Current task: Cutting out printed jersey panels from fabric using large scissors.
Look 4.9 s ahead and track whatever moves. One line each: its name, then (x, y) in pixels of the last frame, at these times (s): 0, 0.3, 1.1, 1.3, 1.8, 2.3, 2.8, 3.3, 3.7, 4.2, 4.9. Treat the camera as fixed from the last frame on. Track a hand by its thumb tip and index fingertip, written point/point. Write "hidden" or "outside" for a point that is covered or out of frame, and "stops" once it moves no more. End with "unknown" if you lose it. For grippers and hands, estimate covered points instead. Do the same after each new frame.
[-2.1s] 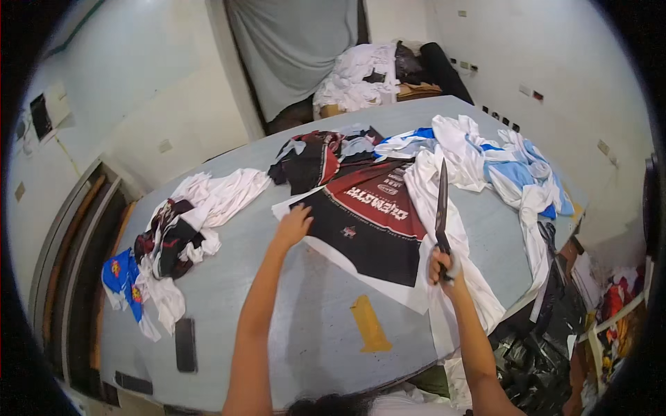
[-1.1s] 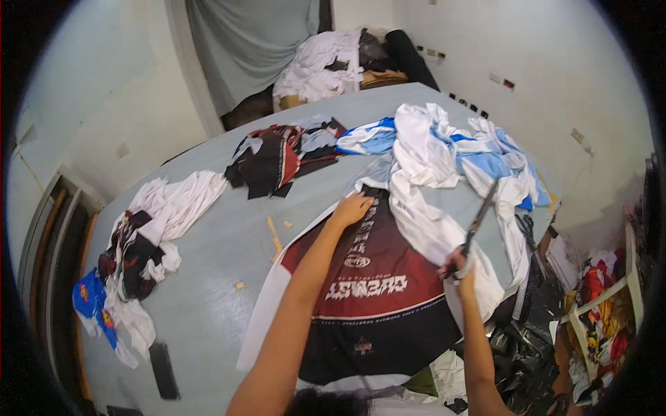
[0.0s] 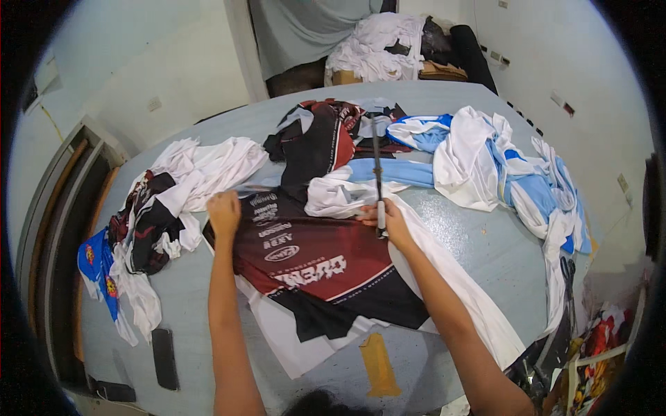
large black tailor scissors: (379, 182) (454, 191) (453, 389) (448, 413) (454, 411) (450, 402) (452, 399) (445, 385) (446, 388) (437, 374) (430, 369)
fabric sheet with black and red jersey print: (283, 237) (285, 239) (289, 250) stops
left hand: (236, 196)/(233, 194) (352, 354)/(369, 330) (370, 358)/(373, 342) (413, 347)/(416, 326) (412, 366)/(411, 325) (413, 373)/(401, 323) (412, 374)/(396, 321) unknown
right hand: (375, 205)/(371, 204) (458, 214)/(450, 216) outside outside outside outside outside outside outside (433, 411)/(450, 410) (426, 406)/(444, 404)

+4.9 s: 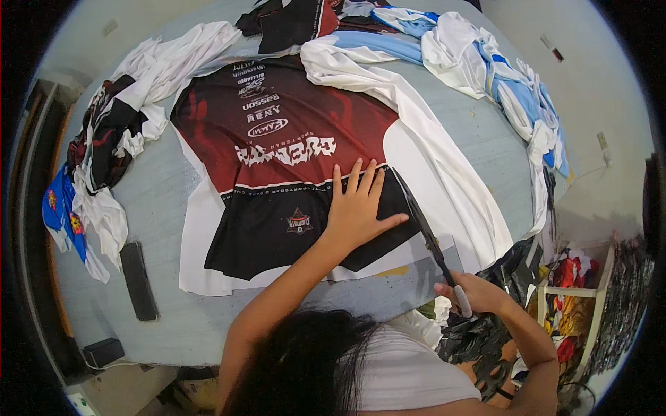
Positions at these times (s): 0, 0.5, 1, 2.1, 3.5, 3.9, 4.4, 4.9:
large black tailor scissors: (432, 244) (432, 258) (429, 260) (420, 243) (401, 228) (396, 230) (389, 231) (410, 259)
right hand: (435, 287)/(447, 290) (434, 300)/(443, 302) (428, 300)/(439, 306) (417, 280)/(431, 294) (389, 256)/(402, 283) (385, 258)/(398, 287) (376, 260)/(388, 286) (415, 304)/(416, 318)

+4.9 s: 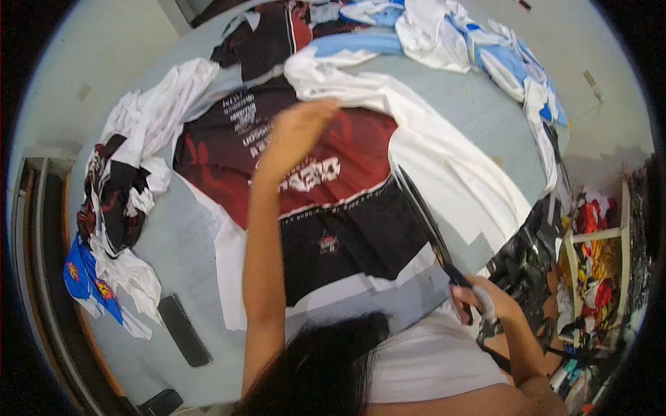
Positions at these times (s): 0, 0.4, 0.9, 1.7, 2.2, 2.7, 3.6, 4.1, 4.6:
large black tailor scissors: (440, 248) (467, 174) (490, 156) (509, 130) stops
fabric sheet with black and red jersey print: (256, 137) (256, 137) (256, 137) (256, 137) (267, 150) (310, 246) (366, 228) (380, 215) (355, 307)
left hand: (345, 115)/(344, 100) (291, 250)/(283, 232) (295, 252)/(284, 237) (302, 264)/(284, 246) (257, 141)/(236, 122) (329, 317)/(288, 267) (305, 88)/(303, 92) (299, 93)/(290, 111) (103, 303)/(108, 280)
right hand: (454, 289)/(458, 302) (467, 224)/(470, 224) (483, 190)/(485, 194) (441, 136)/(445, 110) (433, 78)/(433, 64) (373, 141)/(361, 110) (516, 169)/(517, 160) (466, 125)/(472, 126) (526, 230)/(509, 223)

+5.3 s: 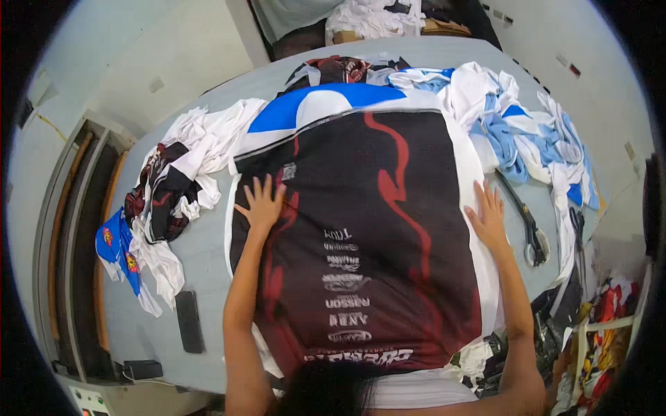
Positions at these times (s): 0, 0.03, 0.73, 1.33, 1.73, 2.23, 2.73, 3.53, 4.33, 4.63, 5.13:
large black tailor scissors: (527, 218) (527, 218) (527, 218) (527, 218) (527, 218) (527, 218) (527, 218) (454, 379) (391, 384) (389, 381) (388, 377)
fabric sheet with black and red jersey print: (349, 255) (344, 254) (296, 247) (302, 249) (312, 235) (309, 229) (311, 245) (308, 242) (306, 235) stops
left hand: (278, 184)/(265, 174) (274, 184)/(259, 174) (222, 197)/(217, 187) (289, 163)/(289, 158) (298, 144)/(291, 135) (348, 228)/(356, 217) (392, 344)/(404, 335) (405, 336)/(415, 317) (401, 330)/(424, 301) (392, 331)/(422, 302) (389, 333)/(423, 300)
right hand: (466, 207)/(476, 182) (465, 207)/(475, 181) (454, 140)/(453, 130) (426, 192)/(424, 169) (412, 132)/(410, 119) (488, 200)/(481, 185) (535, 247)/(538, 232) (450, 412)/(444, 410) (367, 406)/(368, 412) (366, 399)/(361, 404) (362, 395)/(364, 405)

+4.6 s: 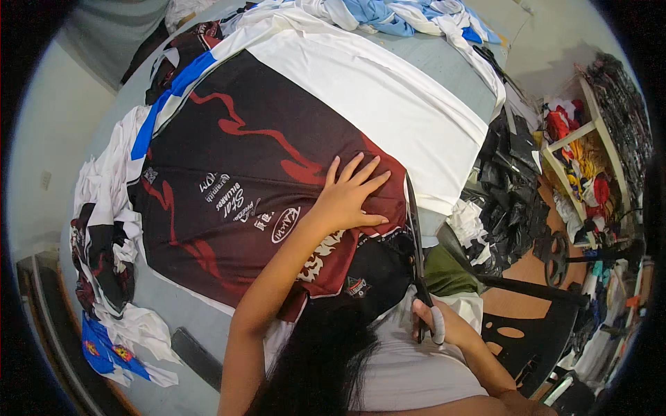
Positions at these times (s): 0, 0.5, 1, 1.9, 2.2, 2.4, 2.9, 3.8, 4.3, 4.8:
large black tailor scissors: (418, 262) (414, 261) (414, 263) (409, 247) (409, 246) (409, 247) (407, 250) (445, 210) (445, 212) (426, 191)
left hand: (381, 222)/(387, 175) (379, 226)/(387, 172) (379, 228)/(386, 172) (379, 236)/(389, 176) unknown
right hand: (412, 301)/(410, 313) (404, 301)/(414, 313) (401, 304)/(413, 315) (395, 282)/(405, 303) (395, 277)/(404, 301) (393, 278)/(402, 302) (396, 277)/(399, 298) (462, 245)/(464, 246) (461, 249)/(468, 249) (445, 232)/(456, 234)

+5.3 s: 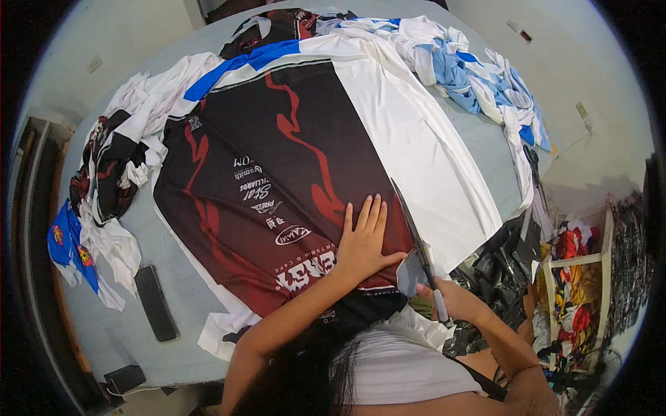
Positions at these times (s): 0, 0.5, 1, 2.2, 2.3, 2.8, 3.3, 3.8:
large black tailor scissors: (420, 252) (418, 242) (413, 228) (394, 182) (394, 183) (386, 163) (372, 135) (365, 121)
right hand: (418, 288)/(429, 297) (416, 274)/(429, 285) (410, 258)/(422, 268) (390, 196)/(409, 232) (389, 193)/(408, 228) (377, 173)/(399, 203) (365, 149)/(379, 170) (353, 131)/(368, 149)

